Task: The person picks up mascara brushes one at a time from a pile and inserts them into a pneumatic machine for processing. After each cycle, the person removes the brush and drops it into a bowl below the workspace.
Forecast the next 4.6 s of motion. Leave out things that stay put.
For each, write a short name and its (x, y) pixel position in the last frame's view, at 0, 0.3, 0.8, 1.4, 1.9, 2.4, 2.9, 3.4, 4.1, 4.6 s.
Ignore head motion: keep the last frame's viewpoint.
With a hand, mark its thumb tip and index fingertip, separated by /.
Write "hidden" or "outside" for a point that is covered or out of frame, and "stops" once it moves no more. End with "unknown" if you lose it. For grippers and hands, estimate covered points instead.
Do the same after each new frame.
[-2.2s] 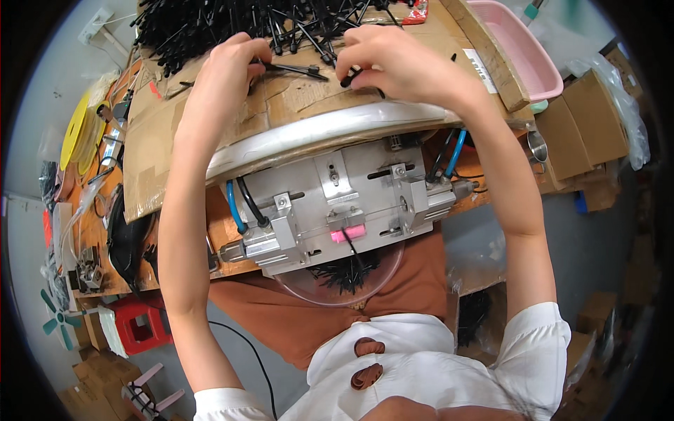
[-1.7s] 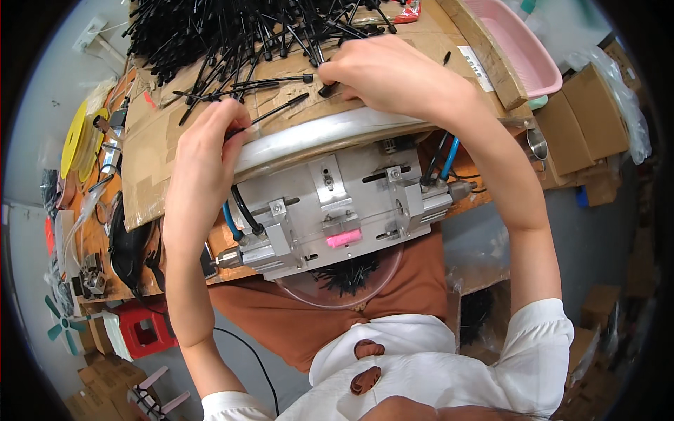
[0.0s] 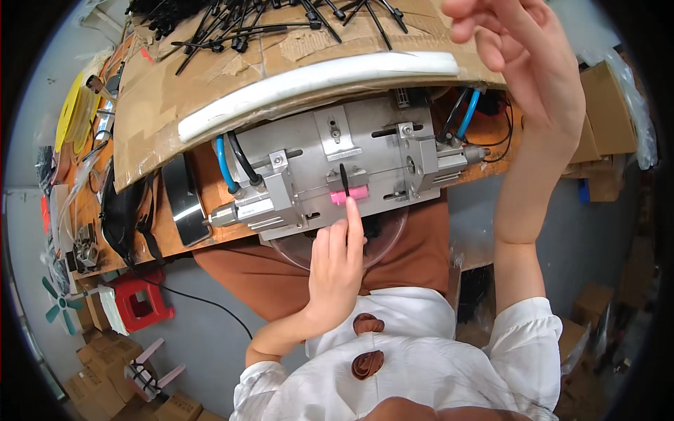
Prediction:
black mascara brush: hidden (502, 36) (484, 152) (354, 190) (358, 193) hidden hidden hidden hidden hidden
black mascara brush: hidden hidden hidden hidden hidden (233, 63) (231, 56) (255, 116) (348, 180) hidden
black mascara brush: hidden hidden hidden hidden hidden (280, 42) (273, 38) (273, 63) (486, 33) (349, 188)
left hand: (353, 242)/(352, 199) (358, 234)/(358, 191) (339, 249)/(325, 202) (319, 243)/(297, 196) (256, 186)/(247, 137) (238, 73)/(232, 61) (217, 86)/(222, 73) (269, 184)/(263, 153) (346, 241)/(350, 195) (263, 39)/(260, 23)
right hand: outside (520, 95)/(508, 65) (470, 163)/(494, 119) (360, 238)/(353, 199) (366, 220)/(346, 175) (302, 38)/(302, 31) (281, 36)/(287, 26) (288, 62)/(286, 48) (471, 100)/(464, 65) (367, 238)/(356, 199)

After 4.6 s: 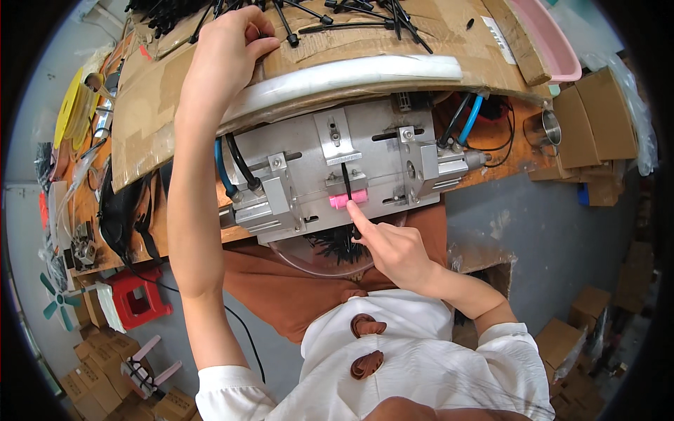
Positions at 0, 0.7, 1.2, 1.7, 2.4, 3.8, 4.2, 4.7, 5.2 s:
black mascara brush: (254, 29) (352, 180) hidden hidden hidden hidden hidden hidden hidden
black mascara brush: hidden hidden (354, 198) (359, 214) hidden hidden hidden hidden hidden
black mascara brush: (284, 23) (284, 23) (283, 32) (264, 61) (348, 182) hidden hidden hidden hidden
small black brush piece: hidden hidden hidden hidden hidden (266, 70) (542, 14) hidden hidden
black mascara brush: hidden hidden hidden hidden hidden hidden hidden (216, 20) (200, 41)
black mascara brush: hidden hidden hidden hidden hidden hidden hidden (337, 5) (402, 2)
left hand: (261, 37)/(258, 21) (359, 238)/(357, 198) (289, 55)/(285, 23) (267, 127)/(269, 93) (350, 244)/(352, 195) (215, 76)/(220, 47) (221, 50)/(231, 27) (213, 58)/(220, 42) (219, 108)/(215, 74)
right hand: (365, 240)/(354, 201) outside (368, 245)/(368, 216) (383, 155)/(376, 123) outside (278, 59)/(279, 58) (545, 22)/(544, 14) (338, 5)/outside outside

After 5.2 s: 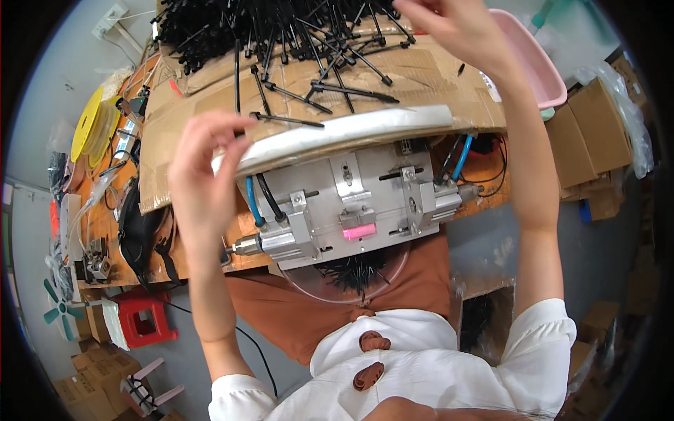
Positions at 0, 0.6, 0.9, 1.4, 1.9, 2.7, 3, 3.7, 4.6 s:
black mascara brush: (238, 86) (359, 213) (367, 234) hidden hidden hidden hidden hidden hidden
black mascara brush: (404, 55) (509, 77) (402, 216) (363, 228) hidden hidden hidden hidden hidden
black mascara brush: (286, 120) (286, 120) (286, 120) (297, 112) (351, 217) hidden hidden hidden hidden
black mascara brush: hidden hidden hidden hidden (435, 43) (360, 225) (366, 232) hidden hidden
black mascara brush: (260, 93) (260, 93) (260, 93) (260, 93) (260, 93) (221, 126) (230, 126) (358, 211) hidden
black mascara brush: (356, 92) (356, 92) (356, 92) (356, 92) (356, 92) (356, 92) (356, 92) (460, 82) (363, 235)
black mascara brush: (298, 98) (298, 98) (298, 98) (298, 98) (298, 98) (298, 98) (298, 98) (298, 98) (284, 120)
left hand: (252, 146)/(250, 117) (359, 267)/(363, 226) (320, 226)/(335, 186) (251, 138)/(261, 132) (349, 271)/(352, 231) (194, 145)/(202, 135) (199, 162)/(211, 139) (371, 260)/(362, 226) (245, 147)/(259, 134)
right hand: (411, 3)/outside (513, 117)/(504, 94) (400, 254)/(404, 217) (378, 252)/(371, 210) (427, 47)/(416, 43) (366, 267)/(364, 232) (376, 246)/(366, 208) (453, 99)/(445, 67) (381, 215)/(369, 183)

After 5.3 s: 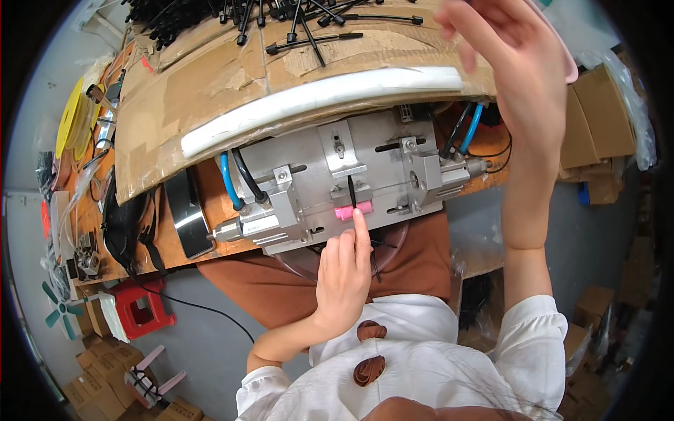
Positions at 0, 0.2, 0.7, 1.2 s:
black mascara brush: hidden (495, 65) (352, 198) hidden
black mascara brush: (314, 42) (314, 42) (314, 42) (329, 39)
black mascara brush: (379, 18) (379, 18) (379, 18) (353, 14)
left hand: (360, 250)/(359, 211) (358, 247)/(355, 207) (332, 260)/(320, 219) (299, 41)/(296, 27)
right hand: (458, 0)/outside (466, 130)/(473, 97) (360, 250)/(354, 209) (366, 27)/(372, 24)

